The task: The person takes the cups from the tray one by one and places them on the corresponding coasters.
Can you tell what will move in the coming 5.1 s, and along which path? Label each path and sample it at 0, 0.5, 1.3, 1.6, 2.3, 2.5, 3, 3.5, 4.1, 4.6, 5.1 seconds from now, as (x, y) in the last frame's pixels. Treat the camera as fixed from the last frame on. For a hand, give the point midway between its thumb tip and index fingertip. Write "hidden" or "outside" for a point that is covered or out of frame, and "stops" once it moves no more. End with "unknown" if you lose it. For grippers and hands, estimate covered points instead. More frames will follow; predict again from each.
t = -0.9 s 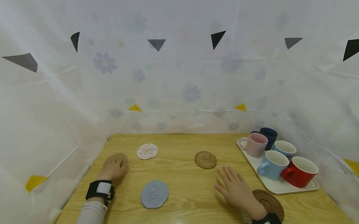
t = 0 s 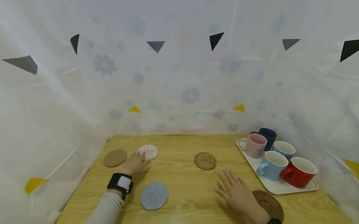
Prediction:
white patterned coaster: (147, 152) (145, 153) (138, 157) stops
blue-grey coaster: (154, 196) (154, 196) (154, 196) (155, 196) (159, 183) (161, 174) (162, 158) stops
woven wicker coaster: (205, 161) (205, 161) (205, 161) (205, 161) (205, 161) (205, 161) (205, 161) (205, 161) (202, 160) (189, 159) (186, 158)
left hand: (148, 157) (151, 161) (144, 171) (152, 191) (162, 192) (165, 182) (167, 165) (164, 164) (154, 166) (147, 166) (148, 169)
right hand: (219, 181) (219, 182) (217, 177) (213, 173) unknown

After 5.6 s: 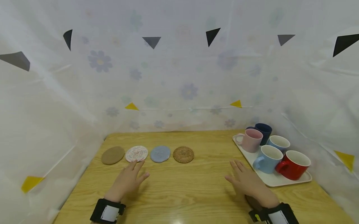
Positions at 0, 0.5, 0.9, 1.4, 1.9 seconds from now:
dark brown wooden coaster: (254, 202) (259, 198) (241, 188) (218, 168) hidden
right hand: (229, 170) (252, 194) (235, 187) (213, 167) unknown

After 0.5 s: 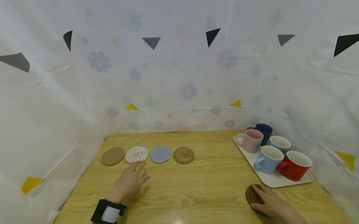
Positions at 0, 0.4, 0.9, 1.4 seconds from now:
dark brown wooden coaster: (259, 199) (242, 189) (219, 169) hidden
right hand: (253, 195) (235, 187) (213, 168) unknown

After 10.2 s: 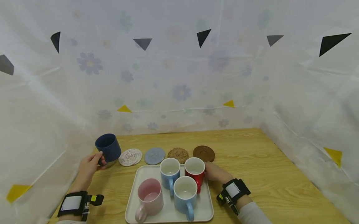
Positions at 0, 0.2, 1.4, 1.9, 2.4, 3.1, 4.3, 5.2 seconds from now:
pink mug: (150, 197) (150, 197) (150, 197) (150, 197) (150, 197) (151, 195) (128, 150) (128, 150)

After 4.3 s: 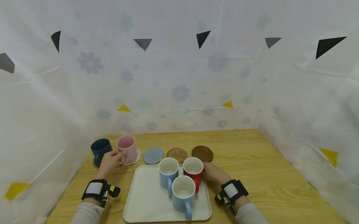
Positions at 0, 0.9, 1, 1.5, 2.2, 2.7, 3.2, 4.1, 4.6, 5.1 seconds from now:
light blue mug: (168, 172) (168, 172) (168, 172) (168, 172) (167, 171) (162, 157) (154, 148) stops
left hand: (125, 155) (128, 154) (133, 155) (165, 181) (167, 181) (159, 165) (154, 154) (150, 156) (142, 166) (133, 186)

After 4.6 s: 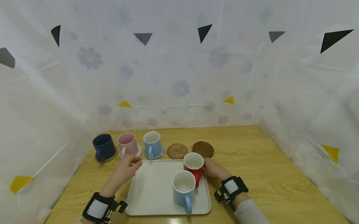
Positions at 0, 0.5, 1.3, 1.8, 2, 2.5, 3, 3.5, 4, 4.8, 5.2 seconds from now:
red mug: (194, 167) (194, 167) (194, 167) (193, 166) (193, 166) (193, 164) (188, 146) (183, 140) (180, 142) stops
left hand: (143, 161) (134, 181) stops
right hand: (201, 165) (201, 165) (203, 179) (197, 179) (199, 179) (200, 171) (194, 151) (186, 144) (182, 148) (184, 149) (195, 153)

